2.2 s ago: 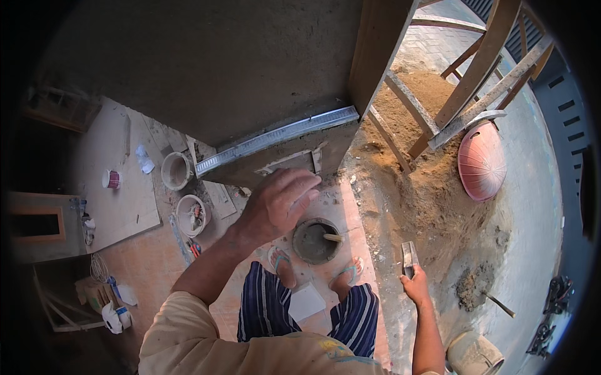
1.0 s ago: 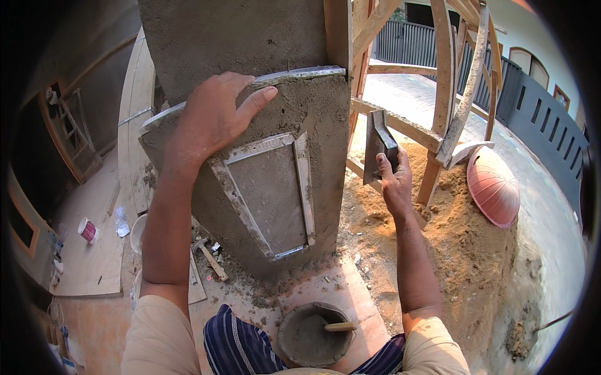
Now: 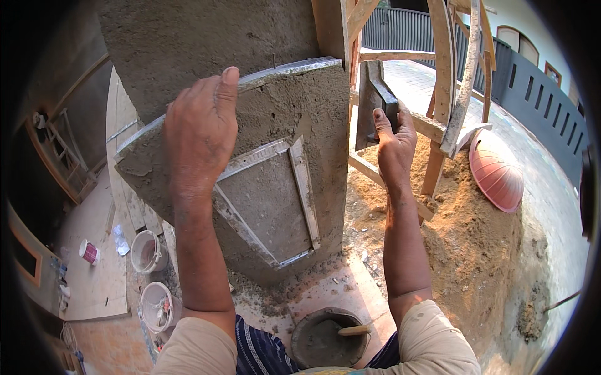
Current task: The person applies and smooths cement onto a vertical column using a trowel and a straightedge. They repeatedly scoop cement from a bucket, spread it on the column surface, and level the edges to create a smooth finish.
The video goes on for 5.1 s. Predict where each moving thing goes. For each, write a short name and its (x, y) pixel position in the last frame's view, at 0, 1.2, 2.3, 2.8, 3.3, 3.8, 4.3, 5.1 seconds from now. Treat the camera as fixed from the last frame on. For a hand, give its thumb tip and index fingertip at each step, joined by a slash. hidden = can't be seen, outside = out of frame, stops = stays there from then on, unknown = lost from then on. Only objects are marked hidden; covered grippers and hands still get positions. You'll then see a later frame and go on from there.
rectangular plastering float with dark handle: (377, 103) (326, 105) (304, 117) (336, 155) (317, 146) (313, 131) (320, 199) (317, 230)
left hand: (236, 71)/(224, 94) (246, 65)/(215, 108) (246, 66)/(224, 96) (241, 66)/(218, 106) (234, 65)/(210, 82) (235, 64)/(213, 78) (235, 64)/(209, 76) (229, 61)/(205, 69)
right hand: (376, 110)/(383, 98) (325, 125)/(346, 98) (313, 144)/(318, 109) (335, 177)/(346, 156) (313, 158)/(326, 154) (307, 142)/(320, 138) (319, 207)/(323, 205) (323, 234)/(319, 235)

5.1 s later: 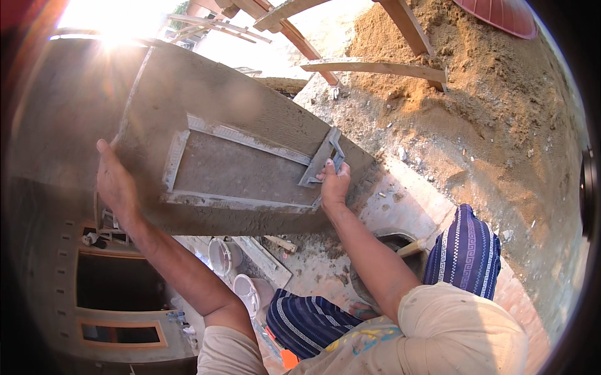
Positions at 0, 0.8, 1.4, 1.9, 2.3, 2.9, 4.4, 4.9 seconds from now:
rectangular plastering float with dark handle: (323, 157) (352, 158) (347, 139) (346, 140) (346, 134) (314, 125) (223, 88) (195, 105)
left hand: (100, 140)/(112, 141) (102, 142)/(110, 144) (103, 143)/(109, 144) (103, 144)/(110, 139) (103, 142)/(107, 140) (105, 139)/(111, 140) (103, 149)/(131, 149) (105, 147)/(130, 152)
right hand: (329, 159)/(329, 161) (356, 155)/(363, 156) (352, 137)/(352, 143) (353, 136)/(355, 141) (353, 130)/(357, 133) (324, 120)/(324, 125) (232, 106)/(235, 82) (210, 127)/(203, 99)

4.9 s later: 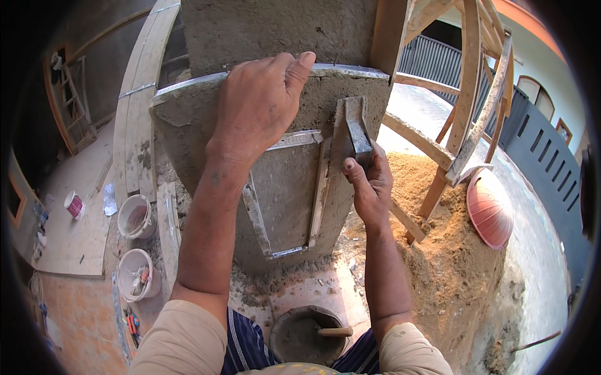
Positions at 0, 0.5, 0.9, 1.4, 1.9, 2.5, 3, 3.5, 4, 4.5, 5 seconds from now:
rectangular plastering float with dark handle: (352, 134) (355, 101) (333, 119) (388, 132) (398, 149) (294, 152) (304, 118) (308, 113) (232, 122) (227, 92) (212, 99)
left hand: (313, 60)/(284, 83) (314, 62)/(285, 79) (312, 59)/(285, 77) (307, 57)/(276, 80) (307, 57)/(276, 82) (313, 48)/(276, 61) (316, 28)/(285, 52) (313, 23)/(276, 45) (317, 3)/(293, 43) (321, 13)/(295, 41) (316, 10)/(294, 47)
right hand: (347, 160)/(357, 137) (358, 119)/(368, 102) (339, 142)/(350, 122) (392, 136)/(395, 129) (400, 147)/(401, 146) (295, 172)/(302, 157) (302, 124)/(310, 120) (300, 133)/(316, 112) (238, 149)/(244, 112) (232, 126)/(237, 91) (221, 126)/(217, 92)

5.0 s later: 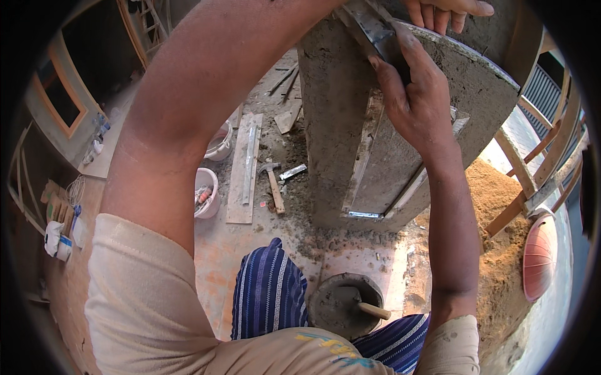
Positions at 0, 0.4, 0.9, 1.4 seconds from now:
rectangular plastering float with dark handle: (374, 36) (358, 48) (353, 99) (319, 126)
right hand: (377, 64)/(380, 31) (377, 77)/(377, 42) (369, 121)/(347, 92) (304, 151)/(329, 133)

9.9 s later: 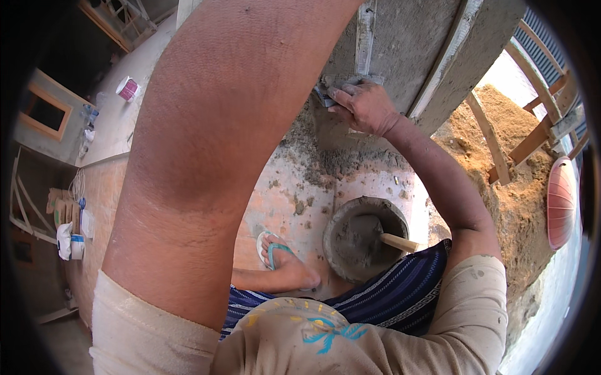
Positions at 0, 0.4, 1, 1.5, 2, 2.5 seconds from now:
rectangular plastering float with dark handle: (338, 91) (343, 82) (325, 45) (319, 43) (322, 70) (344, 106)
right hand: (335, 108)/(331, 92) (330, 100)/(325, 82) (326, 67)/(325, 47) (320, 63)/(322, 44) (323, 86)/(320, 67) (335, 127)/(332, 113)

